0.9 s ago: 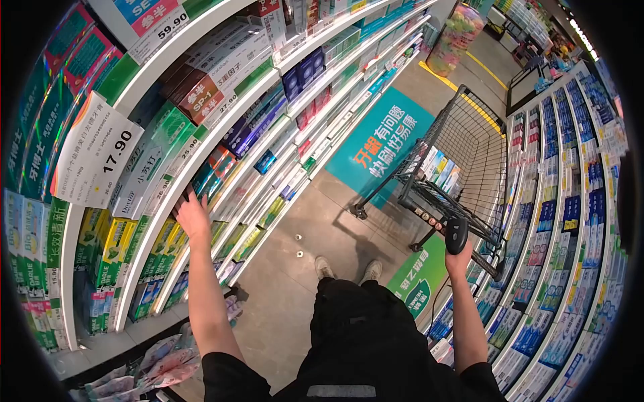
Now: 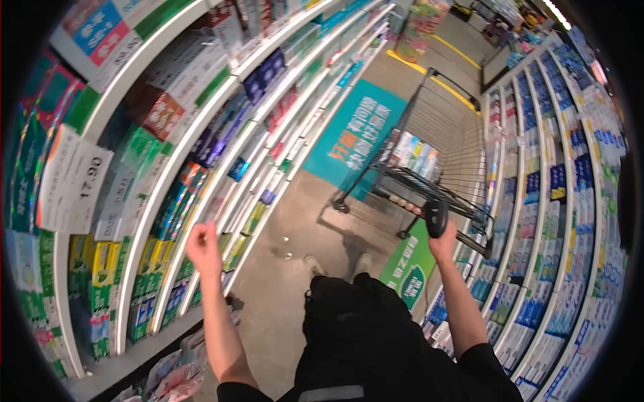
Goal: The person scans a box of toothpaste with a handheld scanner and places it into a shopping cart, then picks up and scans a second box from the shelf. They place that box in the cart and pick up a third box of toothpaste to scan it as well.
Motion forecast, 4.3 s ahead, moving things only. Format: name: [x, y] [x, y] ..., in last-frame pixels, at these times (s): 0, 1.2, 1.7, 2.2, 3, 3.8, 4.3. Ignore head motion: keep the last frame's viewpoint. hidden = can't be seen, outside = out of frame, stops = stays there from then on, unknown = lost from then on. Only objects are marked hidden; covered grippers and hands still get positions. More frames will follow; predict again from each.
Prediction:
black handheld barcode scanner: [436, 216] hidden hidden [477, 235] [489, 238] [487, 242] [495, 222]
black wire shopping cart: [433, 153] hidden hidden [476, 148] [461, 140] [441, 145] [461, 129]
white and blue toothpaste box: [411, 152] [411, 152] [411, 152] [411, 152] [411, 152] [410, 146] [418, 138]

